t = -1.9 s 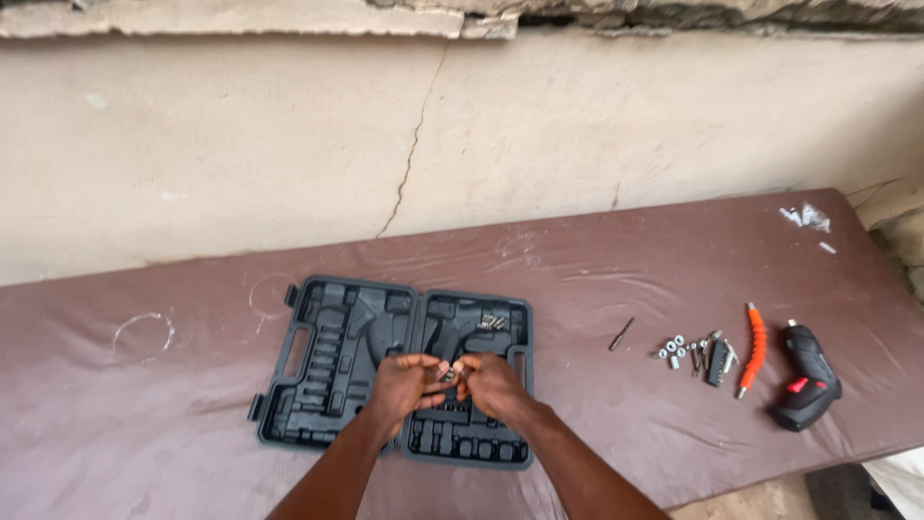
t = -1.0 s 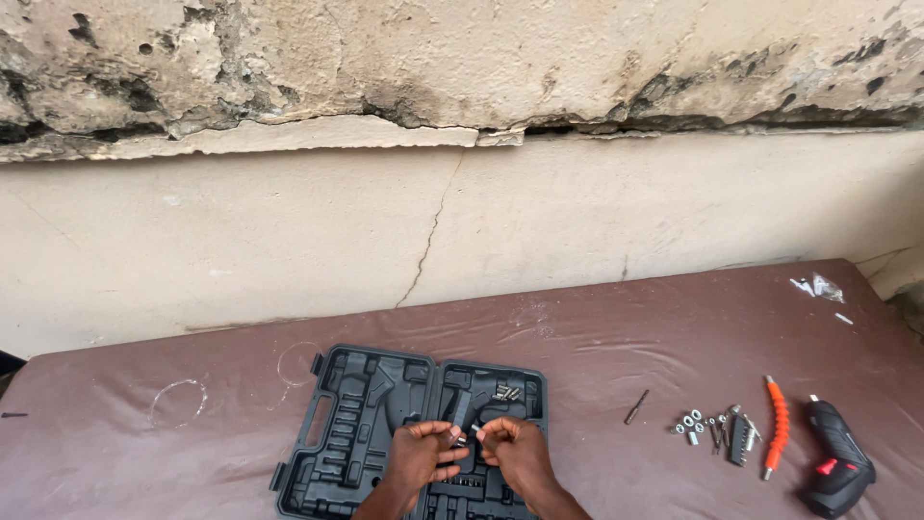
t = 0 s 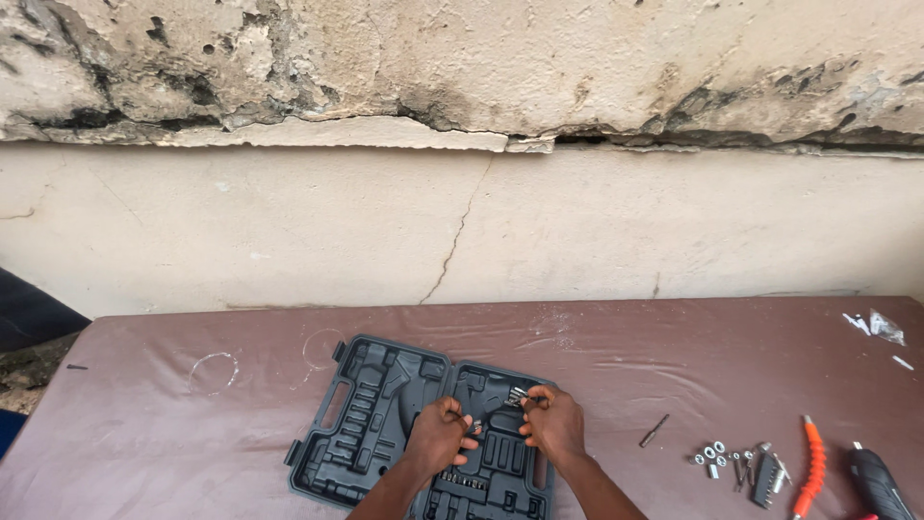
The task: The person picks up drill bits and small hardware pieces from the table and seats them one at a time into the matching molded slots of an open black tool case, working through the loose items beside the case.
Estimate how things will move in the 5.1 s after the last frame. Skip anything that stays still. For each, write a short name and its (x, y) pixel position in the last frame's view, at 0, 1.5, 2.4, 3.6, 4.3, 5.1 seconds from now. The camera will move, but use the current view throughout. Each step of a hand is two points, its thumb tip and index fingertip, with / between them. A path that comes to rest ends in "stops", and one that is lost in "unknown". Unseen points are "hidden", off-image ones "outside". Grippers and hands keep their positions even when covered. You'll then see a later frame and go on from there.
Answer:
black bit holder strip, nearly empty: (474, 428) (547, 176) (563, 150) (552, 197) (567, 217) (579, 217)
left hand: (468, 416)/(468, 415) (524, 210)/(531, 212) (537, 180)/(552, 191) (549, 231)/(551, 230) (562, 251)/(561, 246) (584, 242)/(578, 255)
right hand: (524, 400)/(526, 395) (542, 223)/(525, 245) (571, 193)/(547, 226) (628, 233)/(622, 217) (582, 244)/(568, 272) (586, 253)/(581, 283)

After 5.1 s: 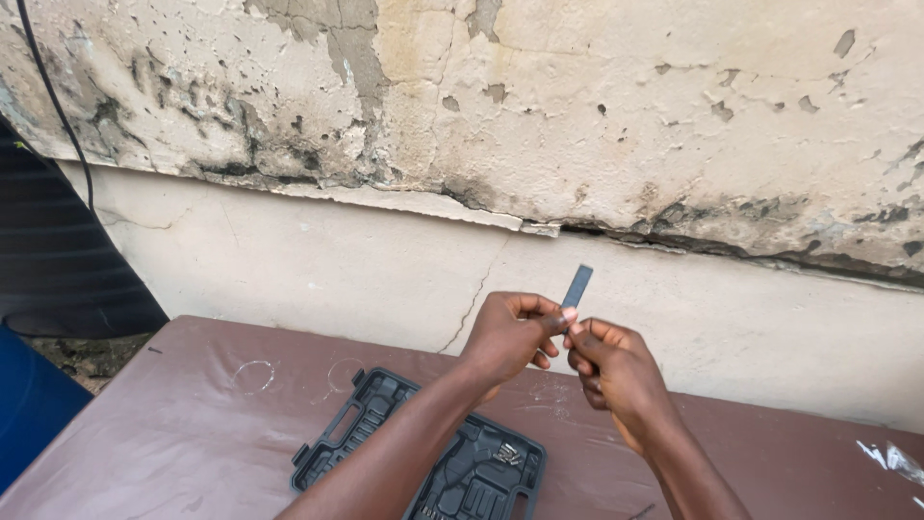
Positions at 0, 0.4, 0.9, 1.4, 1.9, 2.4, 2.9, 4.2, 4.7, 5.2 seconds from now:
black bit holder strip, nearly empty: (573, 295) (578, 276) (601, 273) (553, 270) (551, 306) (529, 337) (534, 355) (471, 467) (482, 460) (482, 459)
silver screwdriver bit: hidden hidden hidden (607, 343) (601, 350) (579, 393) hidden (529, 487) (531, 479) (533, 481)
left hand: (573, 315)/(569, 326) (579, 300)/(577, 312) (593, 301)/(594, 301) (555, 306)/(559, 306) (550, 330)/(556, 316) (522, 350)/(545, 350) (536, 364)/(540, 374) (476, 488)/(472, 486) (482, 488)/(481, 474) (480, 484)/(475, 485)
right hand: (577, 326)/(571, 351) (584, 309)/(584, 344) (601, 313)/(596, 341) (626, 339)/(617, 377) (620, 351)/(617, 363) (578, 368)/(577, 365) (589, 375)/(572, 369) (530, 488)/(527, 483) (532, 481)/(531, 472) (539, 488)/(536, 466)

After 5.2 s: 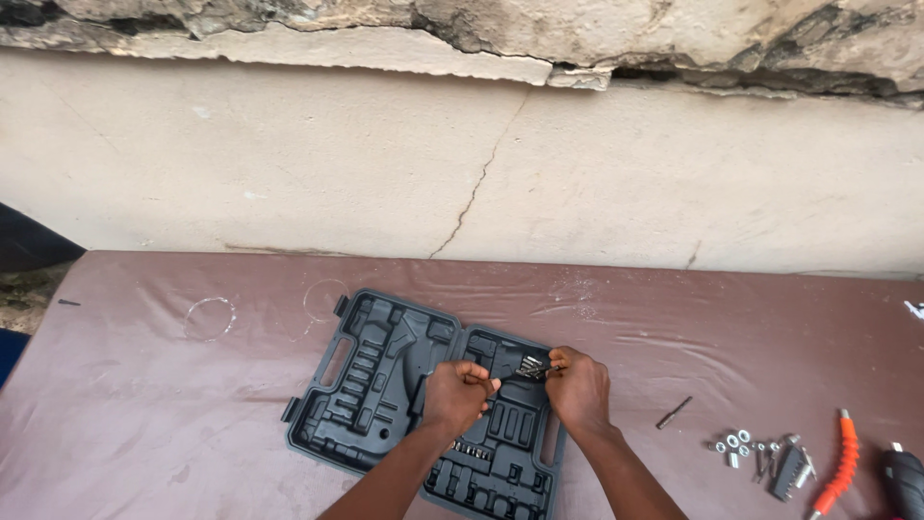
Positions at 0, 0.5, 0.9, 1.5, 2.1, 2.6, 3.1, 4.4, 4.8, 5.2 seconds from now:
black bit holder strip, nearly empty: (500, 365) (523, 361) (546, 353) (515, 391) stops
black bit holder strip with row of bits: (469, 455) (469, 455) (469, 455) (469, 455) (475, 437) (473, 440) (450, 421) (396, 400) (427, 403) (413, 406)
left hand: (497, 383)/(492, 384) (498, 368)/(504, 357) (504, 363)/(517, 339) (454, 426)/(466, 412) (464, 450)/(466, 423) (467, 437)/(468, 422) (454, 414)/(455, 401) (417, 398)/(421, 400) (446, 399)/(446, 405) (436, 410)/(435, 403)
right hand: (557, 373)/(552, 352) (570, 368)/(566, 362) (570, 368)/(566, 362) (528, 394)/(520, 385) (495, 426)/(480, 403) (491, 434)/(482, 416) (479, 432)/(480, 418) (433, 405)/(432, 411) (468, 405)/(470, 415) (445, 417)/(444, 420)

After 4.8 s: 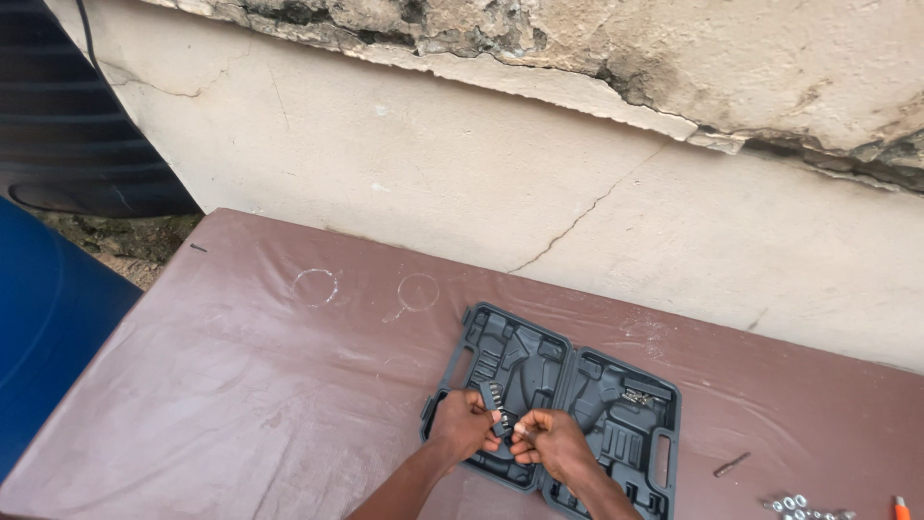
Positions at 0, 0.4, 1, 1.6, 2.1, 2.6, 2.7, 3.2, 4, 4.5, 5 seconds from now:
black bit holder strip with row of bits: (494, 409) (484, 407) (484, 404) (485, 399) (478, 395) (468, 386) (472, 379) (463, 397) (481, 411) (487, 427) (489, 427)
silver screwdriver bit: hidden hidden hidden (488, 417) (483, 418) (533, 411) (523, 413) (481, 452) (477, 458) hidden hidden
left hand: (499, 414)/(497, 419) (491, 421)/(489, 414) (485, 421)/(487, 410) (481, 414)/(485, 407) (480, 404)/(477, 405) (469, 395)/(470, 395) (474, 393)/(475, 391) (465, 411)/(466, 403) (482, 427)/(480, 424) (487, 441)/(480, 442) (490, 437)/(485, 438)
right hand: (515, 426)/(515, 435) (495, 431)/(491, 434) (493, 432)/(491, 442) (489, 430)/(484, 436) (493, 420)/(489, 424) (539, 414)/(531, 413) (530, 420)/(527, 420) (485, 455)/(483, 453) (503, 453)/(497, 438) (493, 443)/(491, 442) (501, 445)/(495, 443)

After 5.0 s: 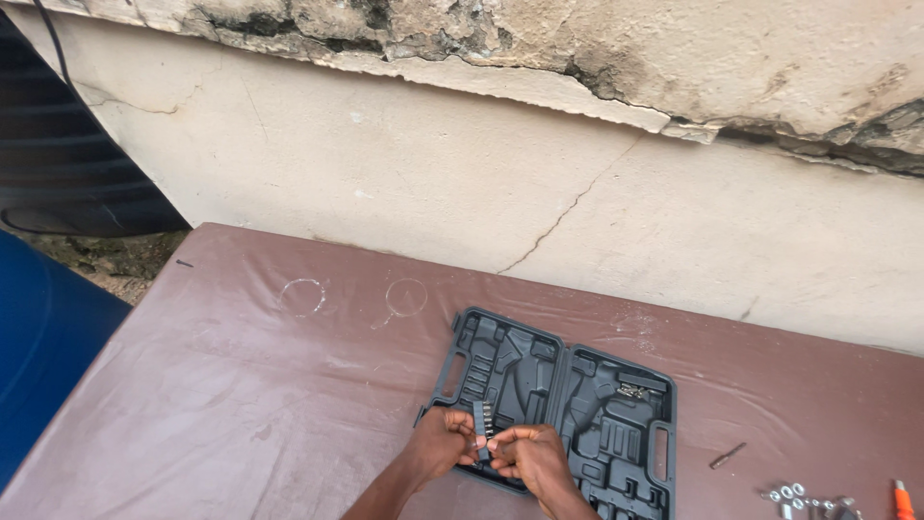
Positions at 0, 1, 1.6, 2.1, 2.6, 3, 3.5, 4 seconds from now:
left hand: (486, 439)/(481, 440) (485, 429)/(479, 432) (489, 431)/(480, 428) (489, 433)/(484, 430) (487, 429)/(482, 435) (487, 414)/(480, 417) (486, 417)/(476, 419) (491, 424)/(487, 420)
right hand: (498, 447)/(492, 445) (496, 437)/(494, 443) (499, 443)/(498, 451) (498, 445)/(497, 452) (495, 454)/(501, 421) (503, 448)/(503, 412) (508, 444)/(517, 413) (503, 439)/(498, 440)

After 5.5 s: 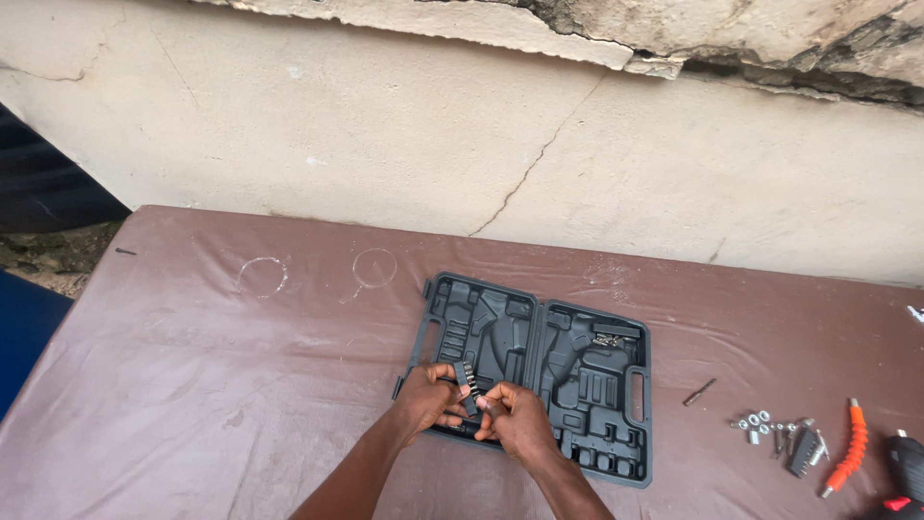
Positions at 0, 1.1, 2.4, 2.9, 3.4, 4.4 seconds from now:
black bit holder strip with row of bits: (468, 389) (450, 376) (438, 388) (461, 407) (465, 400) (468, 378)
silver screwdriver bit: (481, 399) (471, 419) hidden hidden hidden hidden
left hand: (467, 389)/(469, 389) (448, 373)/(452, 374) (443, 391)/(438, 392) (462, 409)/(464, 404) (465, 402)/(460, 400) (470, 379)/(468, 381)
right hand: (480, 400)/(481, 411) (474, 417)/(471, 414) (467, 415)/(462, 415) (469, 410)/(469, 408) (473, 409)/(473, 418) (487, 395)/(482, 404)

